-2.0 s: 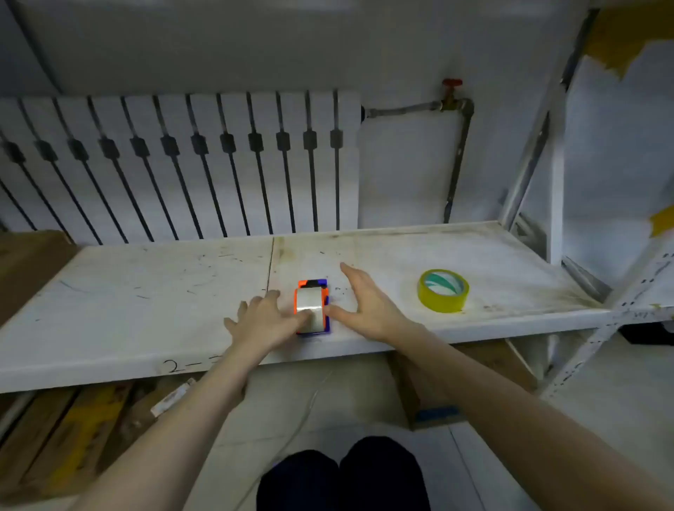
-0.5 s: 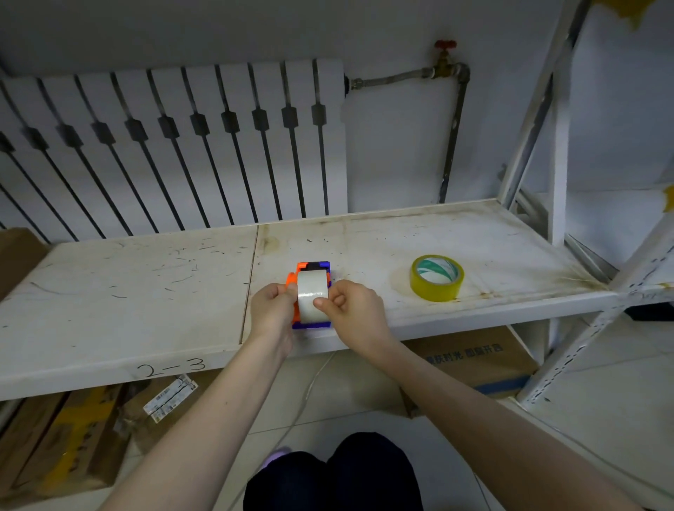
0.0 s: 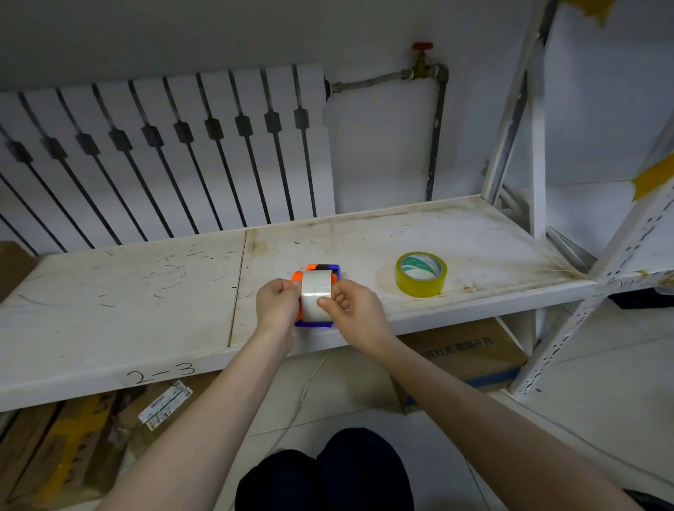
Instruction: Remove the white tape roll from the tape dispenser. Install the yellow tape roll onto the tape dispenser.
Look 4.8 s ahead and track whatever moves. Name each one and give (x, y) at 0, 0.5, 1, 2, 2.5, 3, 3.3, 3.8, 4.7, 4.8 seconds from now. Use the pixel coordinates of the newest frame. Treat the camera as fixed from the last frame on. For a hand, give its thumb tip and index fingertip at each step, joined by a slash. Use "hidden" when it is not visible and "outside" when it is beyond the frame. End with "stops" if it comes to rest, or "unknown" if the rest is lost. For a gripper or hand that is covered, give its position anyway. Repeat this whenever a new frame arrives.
orange and blue tape dispenser: (314, 294) (322, 289) (313, 295) (317, 279) (326, 283) (334, 284) (331, 287) (323, 284) (268, 258) (264, 260)
white tape roll: (316, 295) (322, 289) (310, 281) (341, 276) (433, 252) (475, 255) (467, 255) (475, 266) stops
yellow tape roll: (420, 273) (420, 273) (420, 273) (420, 273) (420, 273) (420, 273) (420, 273) (418, 269) (319, 264) (314, 268)
left hand: (295, 285)/(299, 293) (305, 279)/(311, 281) (288, 266)/(293, 262) (299, 259)/(301, 267) (312, 254)/(311, 257) (318, 263)/(321, 269) (313, 266)/(317, 269) (308, 261)/(308, 260) (279, 268)/(274, 259) (269, 267)/(263, 254)
right hand: (320, 297)/(329, 303) (326, 294)/(348, 269) (321, 329)/(333, 280) (332, 303)/(347, 252) (416, 256)/(449, 232) (458, 260)/(491, 243) (451, 269)/(471, 238) (412, 275)/(414, 281) (334, 259)/(319, 269) (327, 264)/(312, 273)

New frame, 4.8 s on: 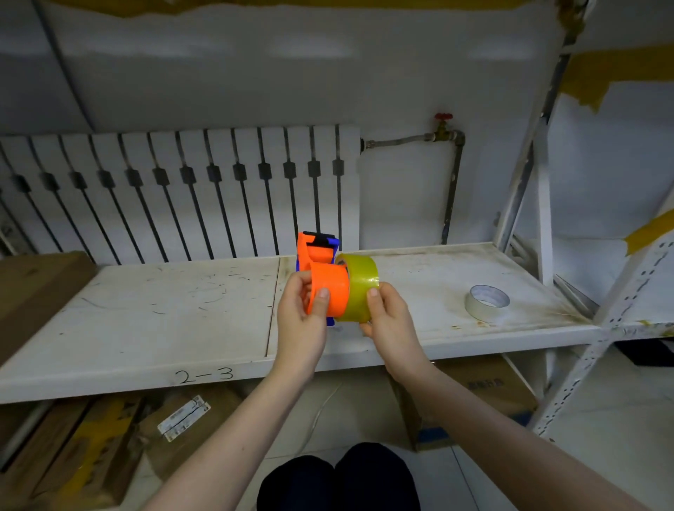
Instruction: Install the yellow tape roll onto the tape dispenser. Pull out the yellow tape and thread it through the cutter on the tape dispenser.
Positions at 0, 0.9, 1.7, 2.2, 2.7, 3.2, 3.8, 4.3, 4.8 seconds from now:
orange and blue tape dispenser: (321, 276) (314, 281) (325, 290) (338, 268) (338, 275) (332, 313) (333, 307) (333, 331) (336, 337)
yellow tape roll: (358, 287) (342, 289) (322, 298) (329, 293) (334, 298) (334, 312) (332, 312) (333, 325) (339, 332)
left hand: (324, 282)/(319, 272) (305, 285)/(309, 279) (297, 269)/(321, 270) (337, 313)/(332, 288) (341, 331)/(335, 301) (328, 317)/(335, 299) (324, 318)/(331, 301) (334, 349)/(335, 317) (338, 354)/(344, 320)
right hand: (368, 284)/(356, 291) (343, 313)/(341, 275) (334, 323)/(333, 282) (360, 285)/(352, 286) (321, 323)/(344, 262) (325, 352)/(335, 287) (352, 312)/(332, 344) (347, 345)/(350, 359) (344, 296)/(339, 294)

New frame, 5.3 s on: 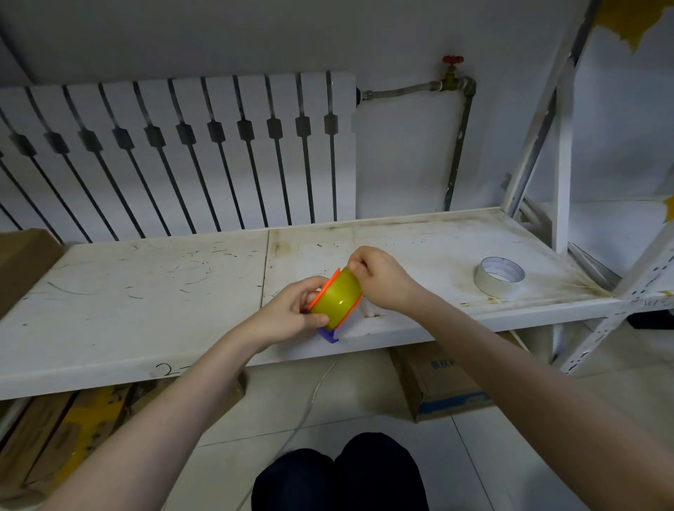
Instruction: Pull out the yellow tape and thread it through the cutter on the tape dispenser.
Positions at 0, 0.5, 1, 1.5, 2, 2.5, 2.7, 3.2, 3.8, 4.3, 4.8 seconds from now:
orange and blue tape dispenser: (334, 306) (330, 290) (324, 302) (319, 316) (325, 310) (327, 312) (329, 311) (329, 312) (330, 312) (311, 312) (308, 316)
yellow tape roll: (336, 299) (330, 283) (319, 292) (307, 300) (312, 306) (310, 307) (311, 306) (314, 306) (314, 307) (293, 306) (290, 310)
left hand: (332, 319)/(343, 290) (318, 297)/(325, 296) (334, 291)/(314, 267) (316, 300)/(303, 288) (317, 307)/(304, 282) (310, 311)/(305, 283) (309, 312)/(306, 283) (330, 298)/(315, 280) (330, 306)/(318, 284) (304, 307)/(297, 282) (302, 309)/(297, 285)
right hand: (352, 258)/(348, 266) (346, 249)/(340, 258) (316, 263)/(321, 256) (300, 270)/(306, 250) (305, 256)/(314, 236) (348, 266)/(360, 251) (359, 276)/(367, 265) (342, 262)/(343, 243) (325, 232)/(320, 213) (368, 265)/(376, 248) (347, 246)/(347, 225)

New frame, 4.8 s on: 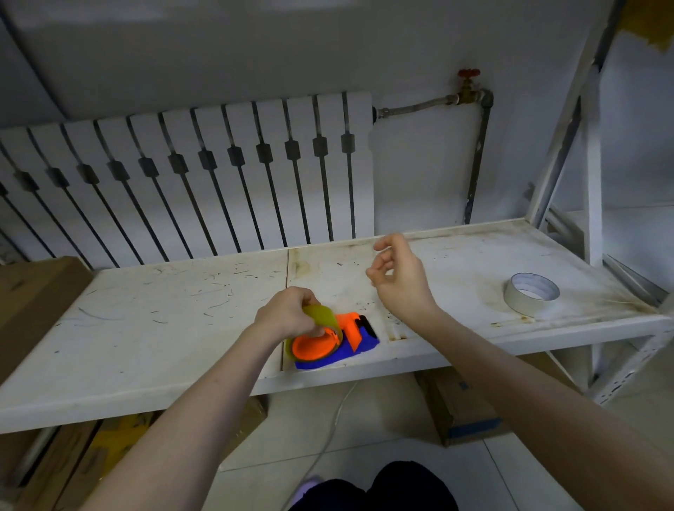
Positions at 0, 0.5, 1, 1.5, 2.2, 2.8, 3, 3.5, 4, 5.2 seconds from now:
orange and blue tape dispenser: (334, 341) (333, 342) (348, 343) (349, 345) (352, 346) (357, 343) (358, 340) (360, 339) (351, 347) (372, 311)
yellow tape roll: (315, 335) (313, 335) (300, 323) (301, 322) (303, 319) (304, 321) (307, 324) (306, 322) (309, 325) (360, 321)
left hand: (327, 335)/(321, 309) (321, 335)/(317, 306) (350, 319)/(354, 310) (362, 333)/(365, 324) (358, 338)/(364, 332) (352, 350)/(356, 331) (348, 350)/(360, 323) (349, 344)/(356, 321) (386, 356)/(373, 330) (394, 321)/(372, 285)
right hand: (373, 269)/(373, 248) (365, 260)/(370, 239) (393, 308)/(403, 294) (393, 328)/(405, 313) (383, 343)/(395, 331) (389, 333)/(397, 322) (392, 330)/(398, 320) (395, 329)/(403, 320) (397, 331)/(409, 317) (398, 276)/(417, 259)

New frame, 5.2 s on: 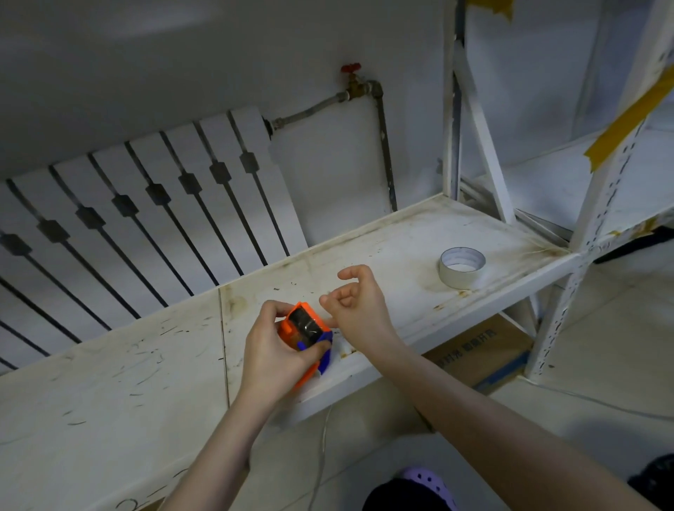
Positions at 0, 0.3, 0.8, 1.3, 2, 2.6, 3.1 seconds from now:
orange and blue tape dispenser: (305, 341) (304, 342) (301, 348) (296, 347) (288, 332) (374, 299) (389, 271)
yellow tape roll: (295, 357) (296, 361) (295, 365) (293, 367) (307, 355) (382, 321) (396, 287)
left hand: (331, 345)/(298, 313) (326, 343)/(295, 310) (319, 351)/(292, 316) (312, 347)/(287, 314) (266, 296)/(258, 301) (306, 361)/(311, 360) (315, 329)/(319, 330)
right hand: (322, 295)/(337, 271) (317, 297)/(335, 277) (306, 310)/(322, 294) (299, 309)/(316, 308) (299, 401)/(309, 300) (363, 332)/(396, 277) (382, 297)/(407, 251)

